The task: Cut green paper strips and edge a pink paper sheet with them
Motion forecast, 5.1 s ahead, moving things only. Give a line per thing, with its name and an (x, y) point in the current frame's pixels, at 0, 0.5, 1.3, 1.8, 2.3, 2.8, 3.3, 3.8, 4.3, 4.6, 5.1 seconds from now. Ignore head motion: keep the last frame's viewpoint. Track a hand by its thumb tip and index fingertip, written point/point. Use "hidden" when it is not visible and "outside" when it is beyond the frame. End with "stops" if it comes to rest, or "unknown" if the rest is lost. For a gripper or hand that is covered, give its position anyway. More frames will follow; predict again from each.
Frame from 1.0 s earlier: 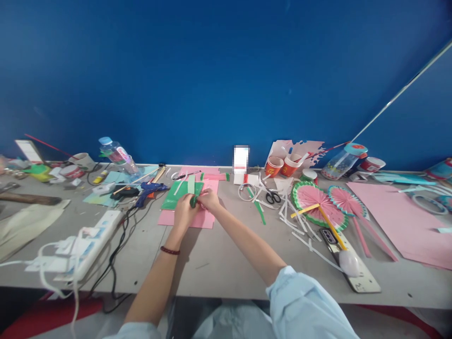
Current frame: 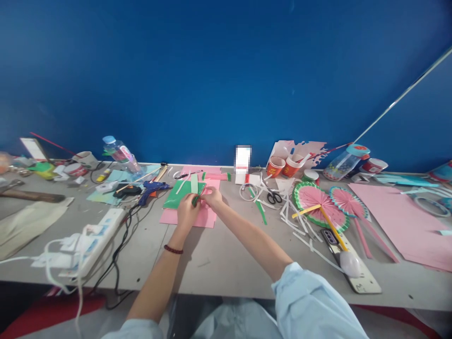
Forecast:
pink square paper sheet: (205, 190) (205, 190) (205, 191) (213, 194) (236, 206) (245, 209) (238, 205) (236, 206) (242, 222) (243, 223) (234, 227)
left hand: (198, 202)/(200, 198) (197, 201)/(200, 197) (197, 201)/(200, 197) (198, 202)/(200, 197) (203, 199)/(200, 189) (225, 209)/(222, 196) (226, 212)/(226, 209) (220, 206)/(216, 203) (225, 220)/(228, 219) (207, 203)/(211, 201) (215, 208)/(218, 204)

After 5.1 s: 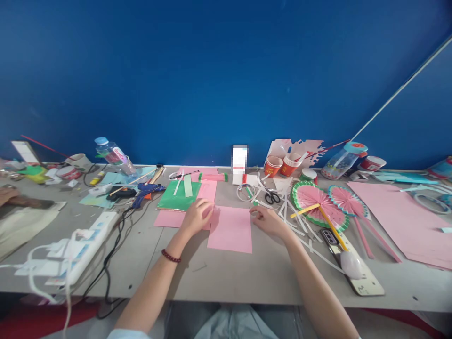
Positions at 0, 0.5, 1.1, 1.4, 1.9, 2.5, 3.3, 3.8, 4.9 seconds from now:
wide pale green paper strip: (188, 186) (188, 186) (187, 185) (193, 186) (185, 198) (210, 198) (217, 207) (220, 201) (221, 188)
black-handled scissors: (270, 195) (270, 195) (270, 195) (270, 195) (270, 195) (272, 198) (276, 200) (274, 193) (234, 217)
left hand: (211, 209)/(214, 206) (222, 223)/(229, 216) (189, 197)/(192, 188) (192, 201)/(196, 195) (197, 200)/(201, 196) (210, 205)/(211, 201) (217, 214)/(213, 197) (219, 202)/(221, 198) (223, 198)/(219, 188)
right hand: (257, 220)/(251, 214) (262, 214)/(260, 210) (262, 212)/(260, 209) (265, 206)/(260, 204) (273, 202)/(270, 198) (271, 201)/(275, 203) (279, 203)/(282, 198) (269, 191)/(270, 195) (231, 222)/(230, 224)

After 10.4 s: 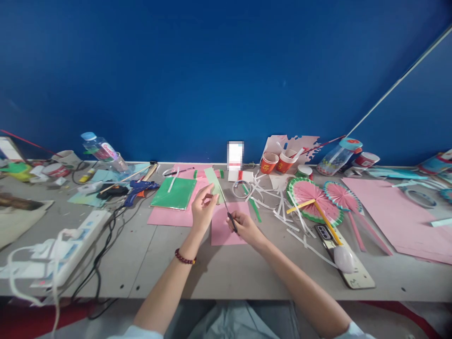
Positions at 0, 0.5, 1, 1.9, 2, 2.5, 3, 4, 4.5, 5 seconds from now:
wide pale green paper strip: (214, 186) (220, 186) (223, 186) (223, 188) (223, 187) (223, 187) (223, 187) (223, 187) (226, 188) (230, 190)
black-handled scissors: (229, 213) (232, 212) (233, 211) (233, 211) (233, 211) (233, 210) (233, 210) (234, 210) (236, 209) (239, 207)
left hand: (218, 195)/(214, 185) (224, 198)/(220, 187) (226, 200)/(224, 189) (227, 200)/(224, 189) (227, 200)/(224, 189) (227, 200)/(224, 189) (227, 200)/(224, 189) (227, 200)/(225, 189) (230, 203)/(228, 191) (233, 205)/(231, 193)
right hand: (224, 218)/(230, 222) (227, 214)/(230, 219) (228, 213)/(231, 217) (228, 212)/(231, 218) (228, 212)/(232, 218) (230, 211)/(232, 218) (230, 212)/(233, 218) (230, 211)/(233, 218) (232, 209)/(234, 217) (235, 206)/(236, 215)

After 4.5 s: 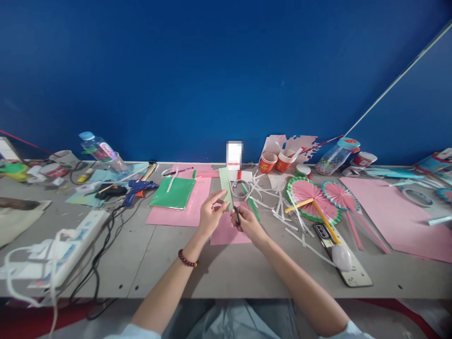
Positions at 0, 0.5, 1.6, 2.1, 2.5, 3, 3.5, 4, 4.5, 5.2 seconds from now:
wide pale green paper strip: (225, 187) (229, 190) (230, 190) (230, 190) (230, 190) (233, 191) (234, 191) (234, 191) (236, 194) (238, 196)
black-handled scissors: (235, 208) (238, 206) (238, 206) (238, 206) (239, 207) (241, 205) (242, 205) stops
left hand: (228, 202)/(227, 190) (231, 204)/(230, 193) (232, 205)/(231, 194) (233, 205)/(231, 194) (233, 205)/(232, 194) (235, 207)/(234, 196) (236, 208)/(235, 197) (235, 208)/(235, 197) (237, 210)/(237, 199) (238, 211)/(239, 200)
right hand: (231, 209)/(233, 216) (234, 206)/(235, 214) (235, 205)/(236, 213) (235, 205)/(235, 213) (234, 205)/(236, 213) (237, 203)/(237, 212) stops

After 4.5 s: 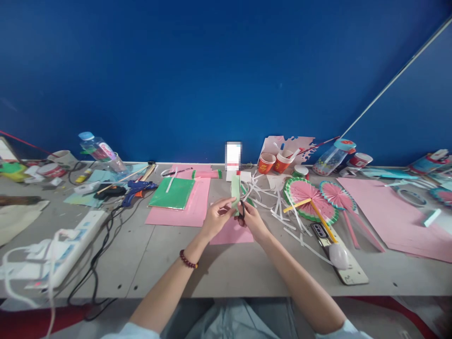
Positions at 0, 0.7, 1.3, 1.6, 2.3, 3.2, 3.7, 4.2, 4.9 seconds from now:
wide pale green paper strip: (235, 194) (236, 196) (236, 197) (228, 195) (213, 185) stops
black-handled scissors: (242, 204) (243, 203) (243, 203) (241, 203) (228, 213) stops
left hand: (236, 210)/(236, 199) (236, 211)/(237, 200) (236, 211)/(237, 199) (231, 205)/(229, 193) (219, 197)/(212, 185) stops
right hand: (238, 201)/(238, 209) (239, 201)/(237, 208) (240, 200)/(240, 208) (240, 199)/(238, 210) (227, 213)/(227, 221) (227, 214)/(227, 220) stops

